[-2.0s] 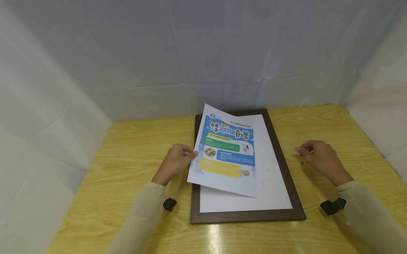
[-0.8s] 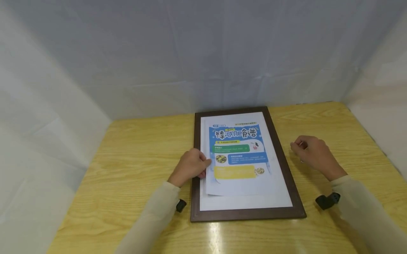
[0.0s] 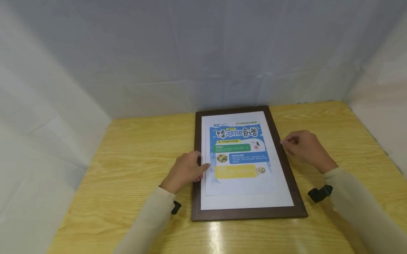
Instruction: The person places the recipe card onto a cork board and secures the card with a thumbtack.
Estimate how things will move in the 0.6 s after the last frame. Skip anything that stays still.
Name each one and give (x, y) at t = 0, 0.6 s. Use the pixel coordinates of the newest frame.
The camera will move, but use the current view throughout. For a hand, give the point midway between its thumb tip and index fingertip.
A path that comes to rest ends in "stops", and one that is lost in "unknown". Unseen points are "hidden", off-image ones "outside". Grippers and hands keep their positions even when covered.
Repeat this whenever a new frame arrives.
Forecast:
small metal thumbtack: (282, 142) (252, 137)
left hand: (201, 160) (209, 155)
right hand: (274, 143) (245, 138)

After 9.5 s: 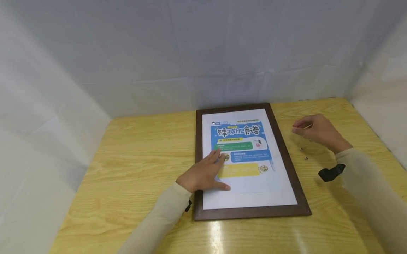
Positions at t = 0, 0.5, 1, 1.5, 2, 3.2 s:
small metal thumbtack: hidden (310, 140) (310, 140) (306, 133) (287, 127) (261, 118)
right hand: (284, 129) (300, 137) (302, 139) (297, 133) (279, 128) (254, 120)

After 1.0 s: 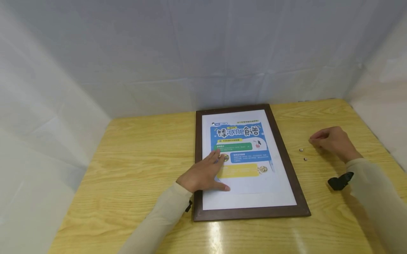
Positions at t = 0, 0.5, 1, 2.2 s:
small metal thumbtack: (310, 140) (305, 134) (286, 128) (261, 119)
right hand: (301, 140) (296, 134) (278, 128) (254, 121)

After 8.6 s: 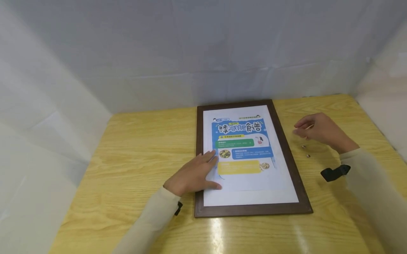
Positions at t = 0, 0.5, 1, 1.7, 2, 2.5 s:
small metal thumbtack: (304, 146) (304, 146) (302, 147) (281, 140) (266, 145) (246, 159)
right hand: (285, 130) (294, 145) (292, 147) (273, 140) (259, 145) (239, 159)

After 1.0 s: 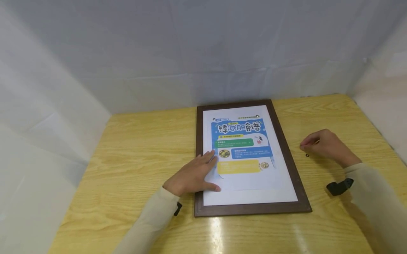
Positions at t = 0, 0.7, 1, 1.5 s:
small metal thumbtack: (301, 147) (280, 140) (265, 144) (245, 158)
right hand: (291, 147) (272, 140) (258, 145) (239, 158)

